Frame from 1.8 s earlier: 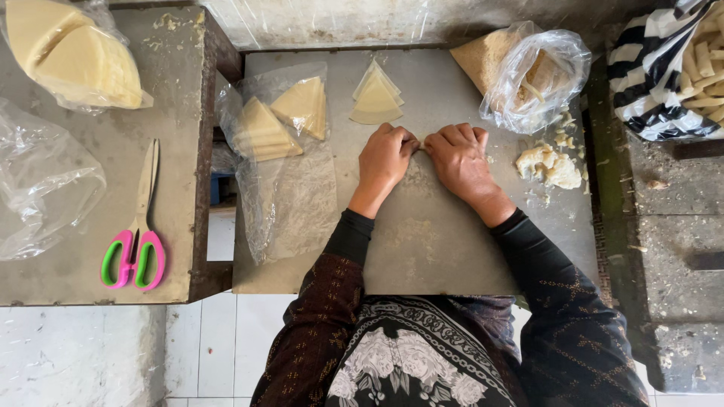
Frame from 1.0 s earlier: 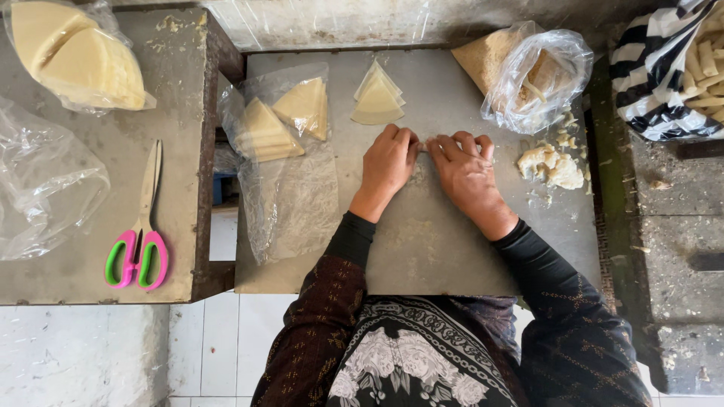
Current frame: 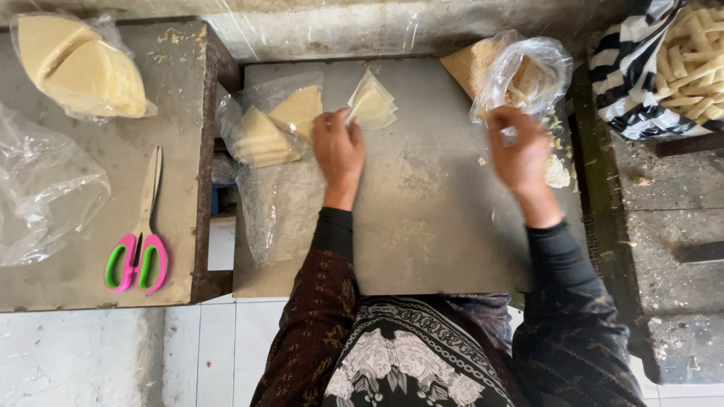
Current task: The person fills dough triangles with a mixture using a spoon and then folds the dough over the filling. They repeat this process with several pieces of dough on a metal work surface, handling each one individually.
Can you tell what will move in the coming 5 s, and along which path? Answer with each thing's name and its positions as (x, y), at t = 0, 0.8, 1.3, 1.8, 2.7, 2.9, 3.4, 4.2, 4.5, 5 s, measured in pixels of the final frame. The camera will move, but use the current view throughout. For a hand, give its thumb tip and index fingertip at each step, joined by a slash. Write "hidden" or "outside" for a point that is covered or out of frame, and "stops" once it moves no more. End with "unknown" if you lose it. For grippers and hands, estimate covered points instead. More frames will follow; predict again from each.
thin dough triangle wrapper: (369, 102) (372, 103) (370, 100) (419, 148) (429, 159) stops
small plastic spoon: (519, 94) (519, 94) (519, 94) (519, 94) (525, 86) (536, 76) (536, 82) (456, 156) (442, 159) (440, 158)
left hand: (359, 120)/(350, 111) (357, 120)/(351, 118) (376, 114)/(371, 107) (404, 130)/(404, 134) (412, 158)/(407, 154) (411, 158)/(405, 154) (409, 158)/(404, 154) stops
right hand: (499, 119)/(500, 115) (604, 75)/(598, 74) (383, 128)/(387, 113) (440, 132)/(438, 129) (531, 92)/(535, 91) (547, 88)/(544, 92) (560, 94)/(554, 90) (482, 157)/(480, 154) (464, 163)/(462, 158) (466, 163)/(459, 158)

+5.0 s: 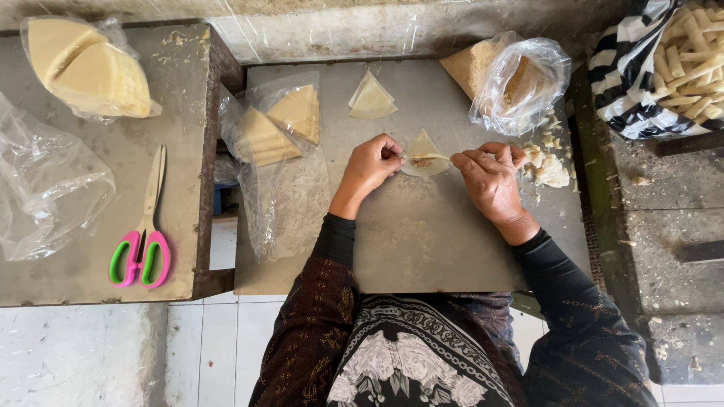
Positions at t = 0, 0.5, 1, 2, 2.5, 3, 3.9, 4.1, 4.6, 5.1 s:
small plastic spoon: (437, 157) (437, 155) (548, 87) (517, 93) stops
left hand: (403, 159)/(399, 154) (403, 158)/(399, 154) (404, 150)/(402, 150) (413, 163)/(410, 152) (419, 163)/(412, 151) (416, 165)/(414, 160) (418, 174)/(414, 161) (418, 168)/(414, 163) (419, 166)/(413, 157) (419, 169)/(415, 164)
right hand: (463, 162)/(456, 157) (463, 159)/(460, 156) (571, 102)/(569, 98) (444, 165)/(441, 158) (433, 166)/(432, 157) (427, 172)/(426, 161) (431, 170)/(424, 158) (428, 168)/(425, 160) stops

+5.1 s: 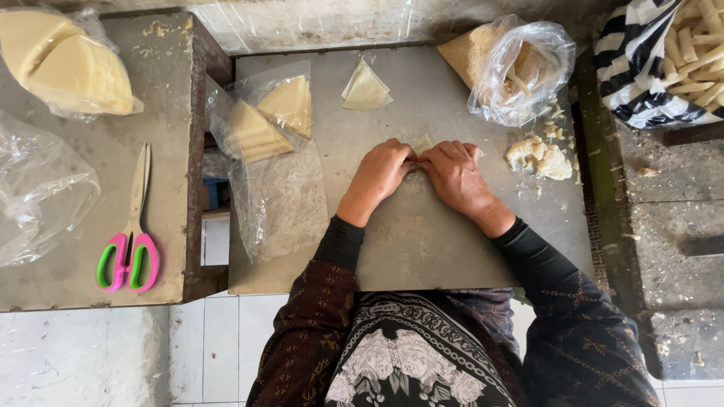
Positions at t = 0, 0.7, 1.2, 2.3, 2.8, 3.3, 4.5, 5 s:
thin dough triangle wrapper: (420, 155) (417, 155) (415, 151) (421, 132) (482, 110) hidden hidden hidden
thin dough triangle wrapper: (365, 88) (365, 88) (365, 88) (365, 88) (365, 88) (365, 88) (423, 58) (411, 133)
left hand: (415, 164)/(411, 159) (411, 155)/(407, 153) (409, 148)/(404, 148) (404, 133)/(398, 135) (389, 123)/(384, 125) (360, 115)/(358, 109) (322, 102)/(339, 94) (393, 131)/(391, 131)
right hand: (422, 166)/(423, 159) (421, 162)/(422, 156) (421, 158)/(422, 151) (444, 135)/(431, 119) (478, 122)/(482, 101) (719, 32)/(718, 26) (426, 46)/(427, 45) (412, 163)/(405, 151)

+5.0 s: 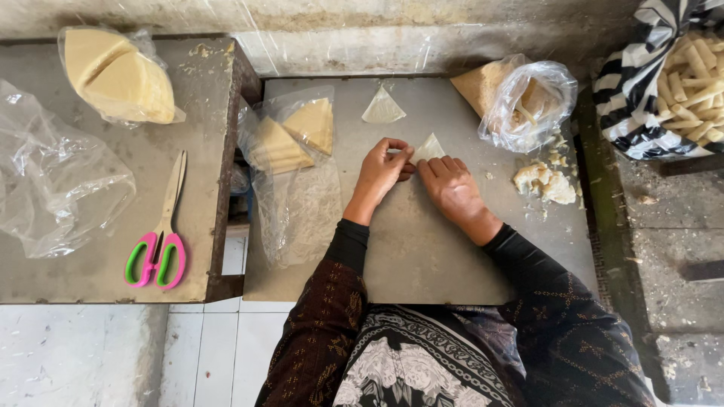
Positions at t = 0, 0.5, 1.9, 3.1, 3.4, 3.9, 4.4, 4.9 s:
thin dough triangle wrapper: (429, 151) (430, 159) (428, 166) stops
small plastic spoon: (525, 113) (521, 108) (479, 157) (445, 167) (450, 162) (555, 115) (534, 112) (534, 112)
left hand: (411, 150)/(408, 149) (411, 160)/(408, 155) (411, 166)/(407, 161) (407, 160)/(405, 159) (406, 158)/(405, 158) (410, 156)/(410, 157) (420, 167)/(416, 157) (421, 170)/(416, 162)
right hand: (428, 179)/(422, 168) (529, 110)/(540, 110) (504, 161)/(500, 158) (479, 183)/(470, 168) (479, 176)/(474, 167) (583, 128)/(575, 131) (460, 179)/(458, 170) (445, 176)/(443, 170)

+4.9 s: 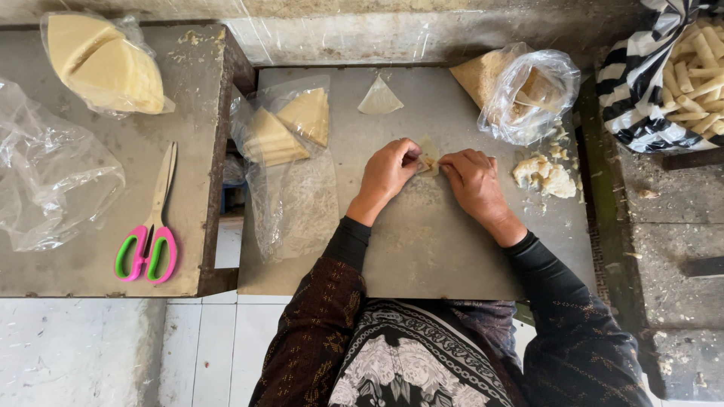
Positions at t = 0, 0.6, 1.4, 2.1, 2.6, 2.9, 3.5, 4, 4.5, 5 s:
thin dough triangle wrapper: (428, 162) (424, 151) (428, 155) (427, 159) (424, 162) (426, 159) (426, 153) (427, 153) (426, 146) (431, 136)
left hand: (420, 162)/(416, 153) (418, 164)/(421, 159) (419, 166)/(420, 161) (419, 164)/(418, 155) (421, 163)/(418, 160) (423, 162)/(416, 158) (423, 150)/(416, 149) (424, 150)/(416, 152) (419, 144)/(419, 136) (422, 140)/(422, 134)
right hand: (445, 168)/(443, 162) (433, 170)/(429, 163) (438, 169)/(433, 163) (429, 170)/(429, 164) (430, 170)/(433, 164) (429, 165)/(430, 159) (432, 157)/(433, 151) (435, 157)/(433, 152) (441, 161)/(436, 134) (455, 139)/(441, 121)

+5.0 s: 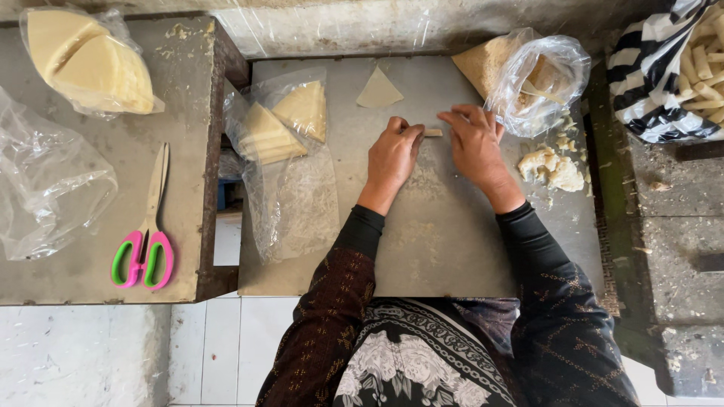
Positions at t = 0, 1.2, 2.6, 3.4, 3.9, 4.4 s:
thin dough triangle wrapper: (379, 90) (383, 92) (437, 186) (432, 189) stops
small plastic spoon: (539, 94) (539, 94) (548, 97) (453, 184) (444, 186) (528, 137)
left hand: (421, 136)/(421, 130) (371, 94)/(362, 94) (418, 188)/(414, 187) (410, 185)/(405, 181) stops
right hand: (455, 134)/(441, 116) outside (568, 99)/(565, 95) (473, 184)/(471, 178) (473, 194)/(463, 188) (558, 146)/(553, 151)

